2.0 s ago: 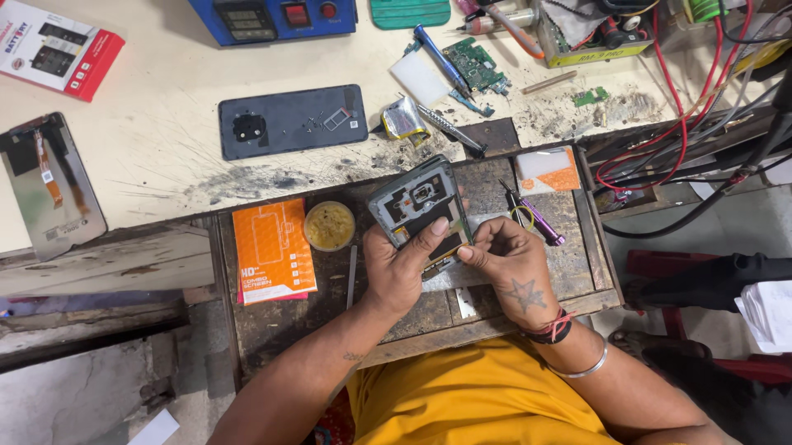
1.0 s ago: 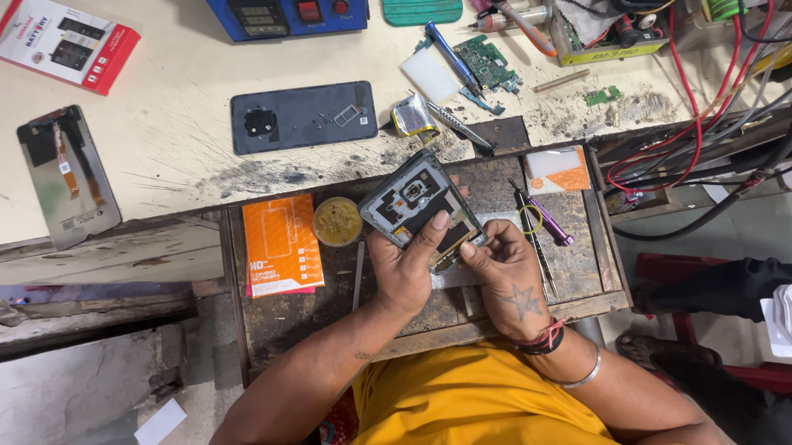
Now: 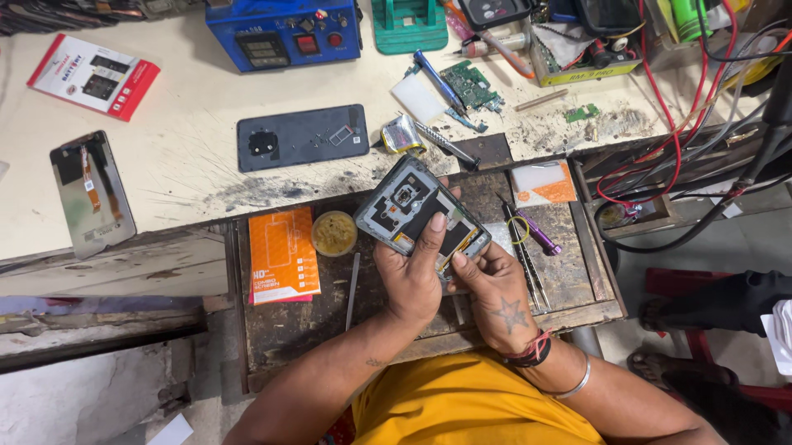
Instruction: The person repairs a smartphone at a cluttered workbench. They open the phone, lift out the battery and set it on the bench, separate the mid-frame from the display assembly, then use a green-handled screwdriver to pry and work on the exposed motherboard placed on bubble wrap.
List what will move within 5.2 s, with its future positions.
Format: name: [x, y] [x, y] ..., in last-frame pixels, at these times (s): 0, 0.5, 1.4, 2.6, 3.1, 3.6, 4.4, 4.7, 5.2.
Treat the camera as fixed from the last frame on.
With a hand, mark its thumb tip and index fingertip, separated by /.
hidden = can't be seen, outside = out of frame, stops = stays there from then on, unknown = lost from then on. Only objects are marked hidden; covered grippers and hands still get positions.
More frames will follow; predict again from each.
smartphone body with exposed motherboard: [423, 220] [417, 219] [466, 222] [456, 269] [454, 269] [449, 266] [435, 258] [427, 253] [424, 246]
grey phone mid-frame: [422, 219] [416, 218] [466, 225] [456, 267] [454, 267] [448, 264] [434, 259] [431, 258] [468, 270]
white phone battery with yellow edges: hidden hidden hidden [463, 258] [460, 259] [449, 256] [434, 252] [426, 248] [423, 243]
left hand: [439, 220]/[433, 189] [432, 218]/[421, 186] [357, 238]/[444, 218] [427, 247]/[475, 244] [420, 246]/[472, 244] [411, 249]/[451, 244] [391, 244]/[449, 239] [385, 241]/[438, 219] [385, 243]/[425, 224]
right hand: [457, 256]/[456, 252] [451, 261]/[452, 257] [516, 221]/[521, 219] [493, 232]/[505, 213] [484, 236]/[495, 217] [468, 252]/[481, 247] [458, 301]/[470, 275] [459, 298]/[471, 275] [489, 309]/[492, 292]

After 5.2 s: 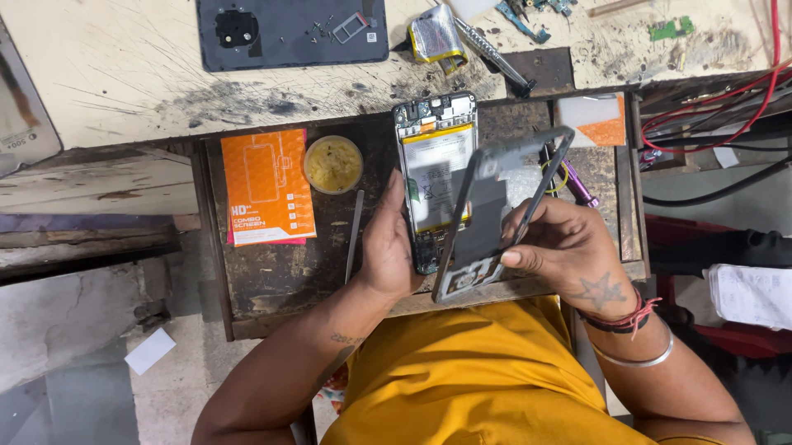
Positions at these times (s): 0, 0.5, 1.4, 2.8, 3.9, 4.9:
smartphone body with exposed motherboard: [438, 182] [445, 182] [467, 196] [474, 193] [477, 196] [460, 184]
grey phone mid-frame: [493, 216] [615, 154] [285, 5] [281, 9] outside outside
white phone battery with yellow edges: [438, 178] [445, 177] [468, 185] [478, 182] [478, 187] [468, 195]
small orange flex cable: hidden [475, 193] [489, 205] [496, 202] [497, 212] [433, 198]
left hand: [393, 176]/[441, 155] [399, 170]/[460, 139] [443, 175]/[483, 147] [456, 175]/[490, 146] [441, 172]/[489, 154] [390, 175]/[460, 146]
right hand: [506, 259]/[511, 241] [584, 222]/[588, 208] [367, 56]/[363, 33] [377, 43]/[394, 41] [480, 62]/[486, 35] [498, 221]/[483, 194]

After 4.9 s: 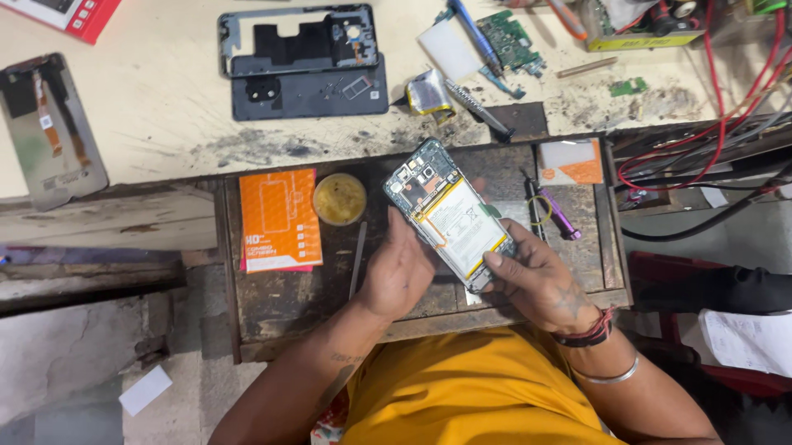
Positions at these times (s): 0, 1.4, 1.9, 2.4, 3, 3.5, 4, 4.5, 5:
smartphone body with exposed motherboard: [454, 220] [450, 244] [450, 230] [453, 235] [444, 237] [433, 243] [437, 243] [435, 239] [437, 246]
white phone battery with yellow edges: [462, 230] [451, 263] [454, 241] [456, 245] [445, 248] [434, 254] stops
small orange flex cable: [429, 232] hidden hidden [338, 80] [318, 75] stops
left hand: [391, 211]/[453, 186] [413, 213]/[463, 220] [398, 199]/[459, 191] [406, 196]/[471, 195] [397, 200]/[464, 197] [396, 206]/[441, 203] [405, 204]/[453, 210] [404, 204]/[445, 206] [406, 202]/[471, 221]
right hand: [490, 254]/[476, 230] [440, 227]/[445, 211] [469, 234]/[476, 225] [335, 57]/[330, 40] [481, 197]/[480, 181] [465, 223]/[459, 203] [462, 211]/[465, 201] [460, 211]/[464, 200] [631, 290]/[724, 238]

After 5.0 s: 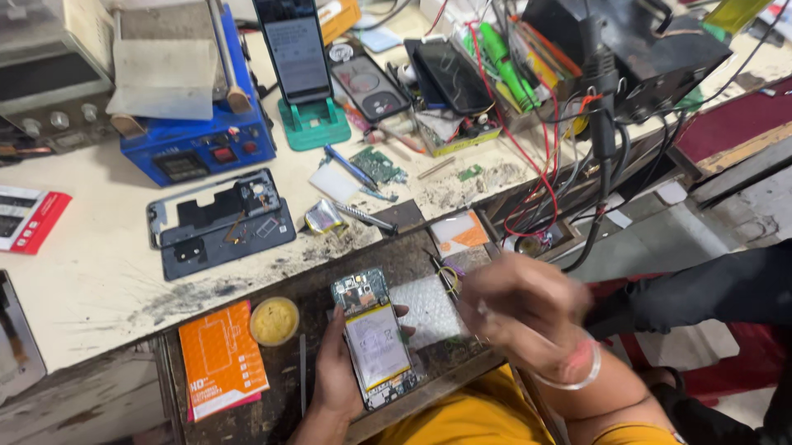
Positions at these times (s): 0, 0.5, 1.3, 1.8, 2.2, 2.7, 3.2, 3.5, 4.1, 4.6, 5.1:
smartphone body with exposed motherboard: [375, 339] [368, 328] [366, 330] [371, 331] [368, 332] [369, 328] [376, 333] [376, 331] [382, 331] [384, 330] [389, 321]
white phone battery with yellow edges: [377, 347] [364, 338] [360, 341] [365, 344] [365, 346] [371, 354] [369, 365] [371, 366] [390, 367] [393, 367] [416, 368]
left hand: [337, 308]/[398, 307] [320, 313]/[380, 295] [320, 317]/[377, 298] [321, 318]/[382, 297] [321, 321]/[375, 303] [328, 320]/[387, 308] [338, 325]/[389, 311] [338, 328]/[392, 312] [348, 329]/[399, 316] [355, 325]/[400, 310] [352, 294]/[399, 286]
right hand: [484, 322]/[503, 267] [404, 369]/[389, 353] [394, 349]/[405, 314] [392, 330]/[404, 321] [398, 339]/[408, 334] [408, 351]/[422, 347] [410, 374]/[430, 370] [413, 372]/[432, 362] [403, 369]/[410, 348] [409, 365]/[415, 344] [435, 360]/[431, 344]

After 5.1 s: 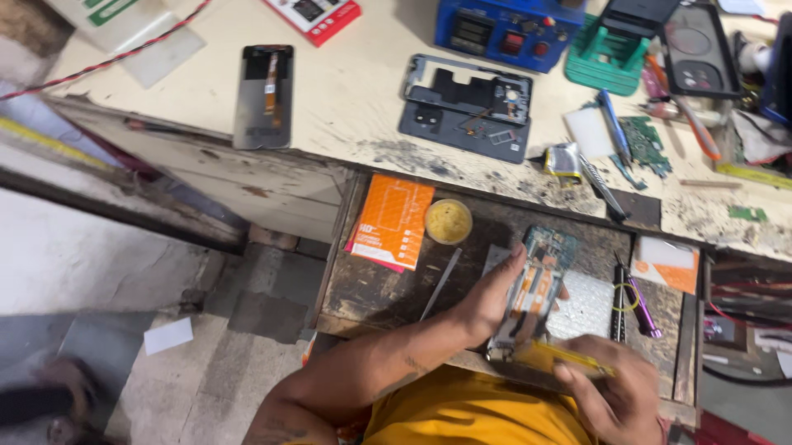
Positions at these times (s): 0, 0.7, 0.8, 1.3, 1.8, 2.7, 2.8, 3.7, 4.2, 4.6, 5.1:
smartphone body with exposed motherboard: [532, 294] [535, 295] [536, 297] [535, 299] [528, 305] [528, 297] [528, 298] [529, 315] [532, 320] stops
white phone battery with yellow edges: [563, 358] [705, 227] [703, 228] [697, 210] [709, 216] stops
left hand: [518, 247]/[563, 271] [514, 243]/[566, 268] [514, 243]/[567, 268] [514, 245]/[571, 268] [502, 254]/[556, 274] [513, 249]/[553, 270] [513, 251]/[553, 268] [512, 270]/[550, 291] [516, 279]/[555, 305] [511, 279]/[553, 305] [520, 277]/[563, 295]
right hand: [562, 361]/[569, 344] [706, 252]/[708, 240] [708, 245]/[707, 240] [696, 233]/[698, 246] [584, 302]/[593, 294] [558, 286]/[564, 270] [559, 287]/[564, 271] [564, 302]/[565, 286] [559, 304]/[567, 295] stops

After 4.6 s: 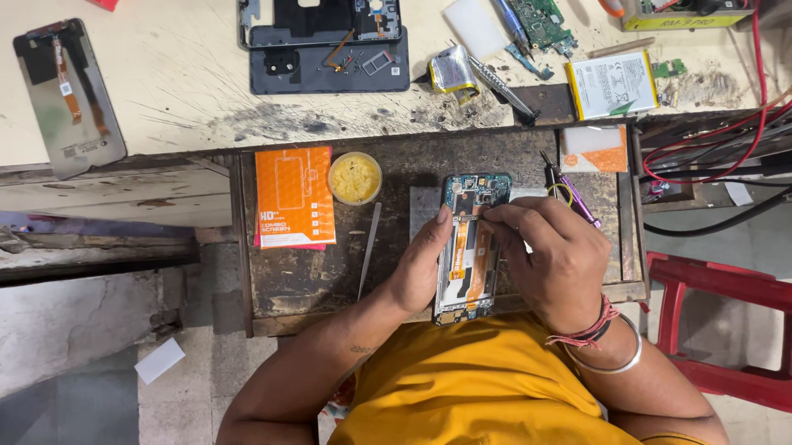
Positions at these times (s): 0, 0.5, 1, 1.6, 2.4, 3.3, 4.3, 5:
left hand: [438, 212]/[488, 224] [448, 207]/[497, 210] [452, 208]/[496, 220] [444, 210]/[491, 222] [449, 214]/[492, 227] [469, 226]/[492, 219] [481, 236]/[492, 227] [480, 235]/[489, 223]
right hand: [489, 224]/[493, 211] [492, 222]/[496, 212] [500, 228]/[490, 213] [478, 228]/[482, 212] [482, 231]/[484, 220] [501, 239]/[504, 219] [520, 228]/[527, 217] [511, 253]/[490, 233]

